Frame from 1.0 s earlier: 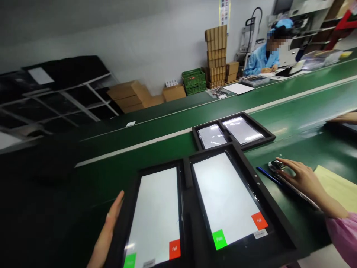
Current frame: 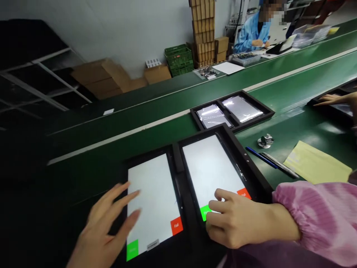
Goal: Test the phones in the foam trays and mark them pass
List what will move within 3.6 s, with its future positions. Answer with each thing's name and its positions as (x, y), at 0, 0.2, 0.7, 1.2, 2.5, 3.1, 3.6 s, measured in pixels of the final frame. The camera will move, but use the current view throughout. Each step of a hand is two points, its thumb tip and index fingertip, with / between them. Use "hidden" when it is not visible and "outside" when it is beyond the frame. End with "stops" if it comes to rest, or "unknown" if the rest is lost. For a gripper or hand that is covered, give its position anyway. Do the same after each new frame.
clear protective screen film: (215, 175) (210, 173) (201, 141) (207, 153) (201, 126) (211, 189) (217, 216)
left hand: (138, 216)/(146, 198) (188, 231)/(191, 204) (181, 136)/(178, 139) (190, 151)/(188, 157) (168, 147)/(176, 142) (126, 165)/(132, 170) (151, 156)/(153, 162)
right hand: (208, 220)/(219, 229) (207, 212)/(213, 218) (208, 119)/(211, 134) (214, 136)/(211, 145) (227, 136)/(217, 130) (221, 211)/(226, 215) (262, 249)/(249, 228)

